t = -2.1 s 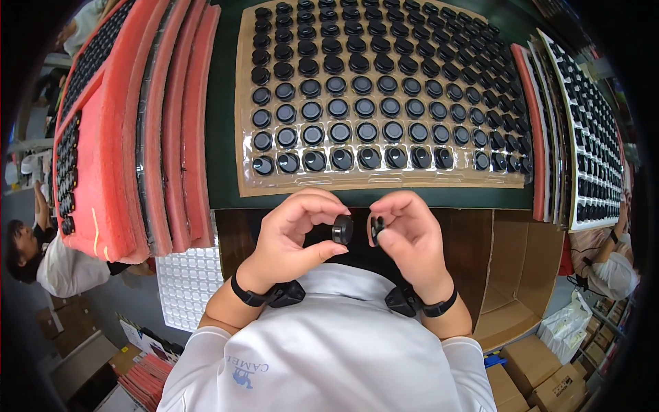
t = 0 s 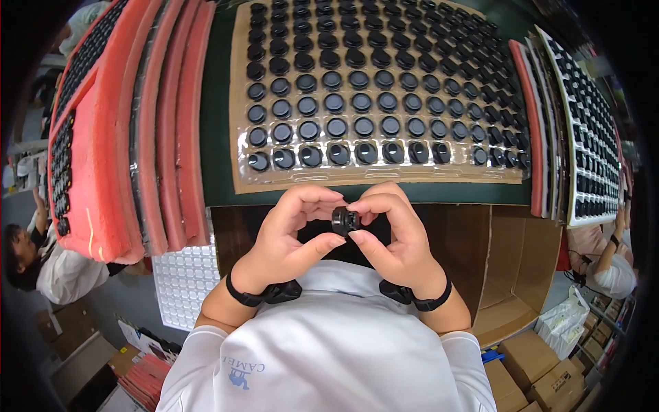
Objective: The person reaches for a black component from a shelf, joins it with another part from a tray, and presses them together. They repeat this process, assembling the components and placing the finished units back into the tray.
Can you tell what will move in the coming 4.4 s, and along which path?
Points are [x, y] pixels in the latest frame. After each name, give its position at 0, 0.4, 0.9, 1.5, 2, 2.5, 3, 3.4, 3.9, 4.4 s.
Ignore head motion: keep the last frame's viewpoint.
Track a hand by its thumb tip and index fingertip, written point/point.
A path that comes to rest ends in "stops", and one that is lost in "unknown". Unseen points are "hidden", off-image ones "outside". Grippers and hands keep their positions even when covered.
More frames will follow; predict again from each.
round black puck: [340, 221] [463, 153] [461, 148] [458, 156] stops
black oval clip: [352, 221] [468, 152] [464, 147] [458, 154] stops
left hand: [338, 244]/[333, 196] [325, 226]/[328, 200] [234, 182]/[231, 169] [115, 261]/[99, 243] unknown
right hand: [357, 234]/[360, 209] [473, 162]/[479, 149] [481, 152]/[487, 138] unknown

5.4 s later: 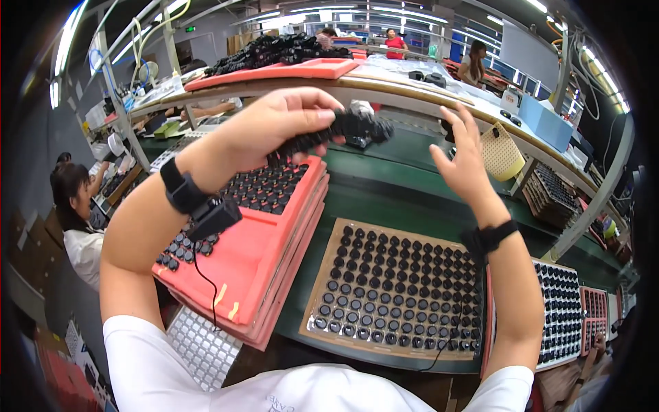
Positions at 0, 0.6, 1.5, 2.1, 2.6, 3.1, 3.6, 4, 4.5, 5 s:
stack of black oval clips: [338, 128] [345, 340] [353, 357] stops
left hand: [331, 113]/[340, 115] [330, 346]/[339, 331] [345, 362]/[353, 345] [344, 354]/[350, 347] [345, 358]/[351, 345] [350, 359]/[357, 349] [350, 360]/[355, 352] [347, 363]/[350, 347] stops
right hand: [438, 152]/[448, 112] [360, 358]/[369, 342] [362, 364]/[365, 354] [359, 361]/[364, 349] [355, 363]/[357, 355] [359, 364]/[362, 355] [358, 365]/[357, 358] [353, 364]/[357, 353] stops

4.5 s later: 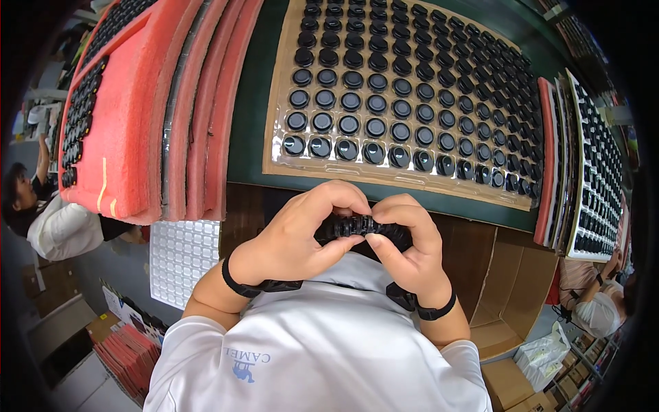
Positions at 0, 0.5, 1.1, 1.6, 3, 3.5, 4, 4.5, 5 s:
stack of black oval clips: [359, 226] [360, 221] [364, 212] [367, 219] [365, 227] [368, 216] [365, 217] [362, 205] [367, 222]
left hand: [355, 241]/[359, 206] [355, 243]/[351, 198] [346, 234]/[352, 195] [336, 220]/[342, 210] [357, 233]/[351, 212] [358, 225]/[349, 212] [362, 245]/[362, 222] [361, 219]/[382, 222] [345, 201]/[379, 244]
right hand: [371, 239]/[380, 214] [371, 232]/[377, 206] [382, 216]/[382, 200] [379, 231]/[387, 204] [356, 245]/[375, 203] [372, 239]/[390, 194] [380, 230]/[389, 191] [392, 221]/[397, 186] [389, 238]/[393, 202]

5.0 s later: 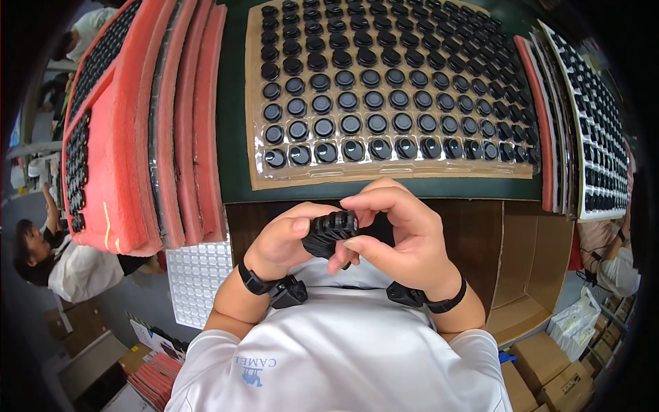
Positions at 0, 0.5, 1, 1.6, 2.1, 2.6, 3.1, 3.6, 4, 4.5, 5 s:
stack of black oval clips: [327, 231] [270, 196] [301, 211] [320, 198] [344, 214] [344, 213] [302, 170] [311, 169] [309, 177] [343, 201] [350, 197]
left hand: [296, 216]/[349, 249] [223, 170]/[287, 222] [227, 180]/[307, 194] [291, 181]/[357, 213] [334, 254]/[350, 230] [347, 249]/[355, 230] [271, 170]/[330, 200] [281, 175]/[341, 186] [333, 213]/[343, 185] [314, 173]/[365, 216] [332, 182]/[366, 212]
right hand: [356, 242]/[349, 206] [359, 225]/[354, 203] [346, 236]/[347, 198] [372, 217]/[375, 186] [372, 222]/[365, 191] [373, 221]/[366, 193] [346, 226]/[343, 196] [332, 236]/[341, 202] [370, 212]/[387, 173] [375, 201]/[372, 174] [375, 202]/[372, 174]

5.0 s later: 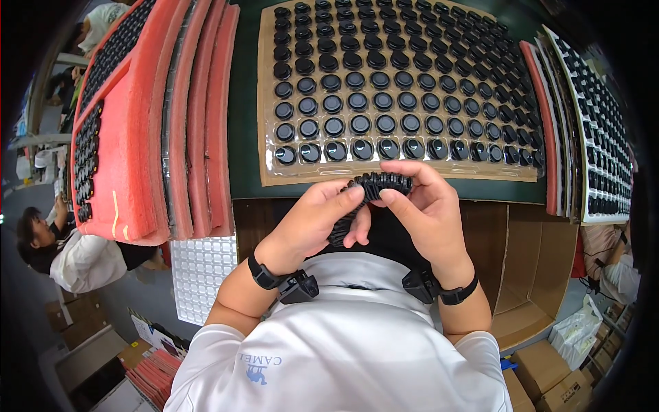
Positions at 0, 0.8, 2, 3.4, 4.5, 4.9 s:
stack of black oval clips: [362, 191] [364, 198] [354, 173] [321, 183] [328, 202] [322, 199]
round black puck: [495, 153] [495, 153] [502, 146] [349, 211] stops
black oval clip: hidden [404, 199] [507, 141] [390, 201] [362, 205] [369, 206]
left hand: [346, 174]/[378, 206] [374, 219]/[380, 213] [355, 188]/[371, 195] [323, 220]/[355, 192] [355, 230]/[342, 184] [351, 233]/[344, 186]
right hand: [386, 195]/[384, 169] [391, 222]/[391, 190] [505, 153]/[508, 139] [413, 184]/[380, 186] [372, 204]/[366, 192] [383, 198]/[371, 187]

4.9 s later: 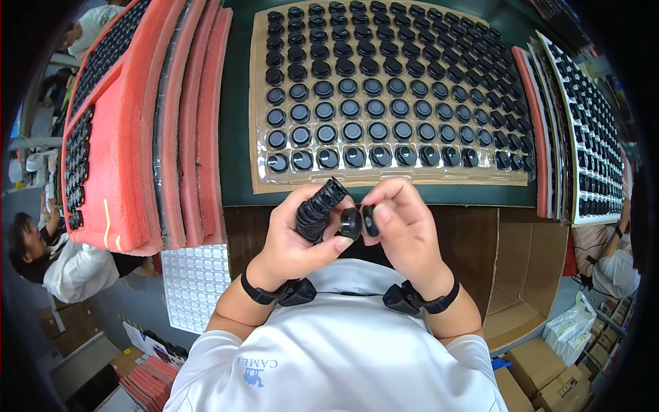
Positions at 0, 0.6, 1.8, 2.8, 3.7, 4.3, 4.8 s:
stack of black oval clips: [318, 210] [320, 214] [317, 205] [333, 198] [293, 209] [198, 207] [198, 195]
round black puck: [350, 224] [353, 224] [346, 221] [486, 158] [485, 163] [485, 163] hidden
black oval clip: [370, 221] [364, 224] [359, 221] [490, 157] [486, 161] [486, 161] hidden
round black puck: [277, 139] [277, 139] [277, 139] [277, 139] [277, 139] [277, 139] [281, 183]
black oval clip: hidden hidden hidden hidden [314, 202] [237, 148] [216, 179]
left hand: [347, 243]/[340, 197] [348, 247]/[338, 198] [344, 239]/[335, 189] [318, 209]/[350, 194] [273, 218]/[315, 215] [180, 213]/[224, 213] [205, 207]/[214, 192]
right hand: [380, 209]/[367, 197] [375, 215]/[369, 203] [360, 236]/[365, 206] [499, 161]/[502, 150] [321, 214]/[305, 188] [243, 153]/[235, 141] [222, 191]/[214, 173]

